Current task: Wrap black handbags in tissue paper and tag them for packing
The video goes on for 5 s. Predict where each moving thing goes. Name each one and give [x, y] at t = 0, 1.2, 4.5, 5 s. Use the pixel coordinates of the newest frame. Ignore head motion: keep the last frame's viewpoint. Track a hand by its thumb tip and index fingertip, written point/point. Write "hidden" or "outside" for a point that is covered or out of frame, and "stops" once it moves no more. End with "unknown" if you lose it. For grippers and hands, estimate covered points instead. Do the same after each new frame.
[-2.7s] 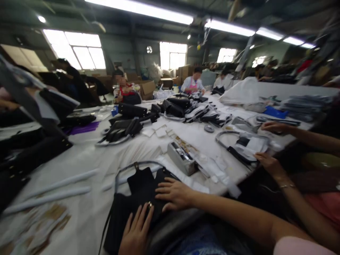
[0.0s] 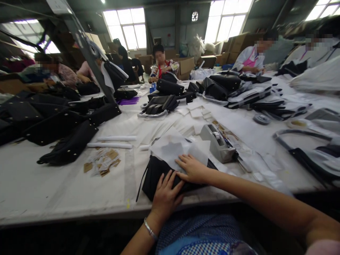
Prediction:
white tissue paper sheet: [178, 151] [175, 164] hidden hidden
right hand: [177, 174]/[176, 160] [186, 183]/[176, 169] unknown

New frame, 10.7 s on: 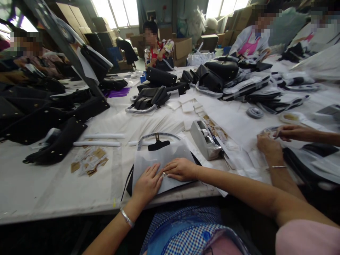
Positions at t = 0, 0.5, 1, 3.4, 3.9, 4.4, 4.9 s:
right hand: [169, 176]/[164, 175] [168, 171]/[163, 164] [172, 168]/[166, 164] [236, 147]/[228, 148] [226, 149]/[217, 148] [165, 159]/[173, 157] [166, 154]/[170, 150]

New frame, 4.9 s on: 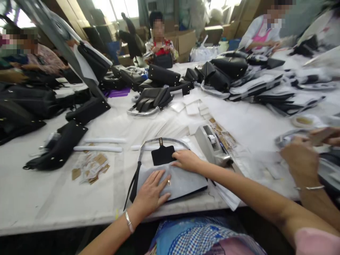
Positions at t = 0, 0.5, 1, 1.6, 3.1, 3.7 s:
small white foam sleeve: hidden hidden hidden hidden [188, 111] [160, 180]
left hand: [169, 193]/[171, 176] [169, 195]/[170, 177] [168, 196]/[165, 180] [166, 203]/[174, 193] [164, 198]/[173, 192] [167, 204]/[174, 193]
right hand: [171, 163]/[175, 158] [162, 150]/[158, 148] [173, 181]/[165, 181] [172, 183]/[168, 183] [185, 114]/[184, 110] [174, 180]/[164, 170]

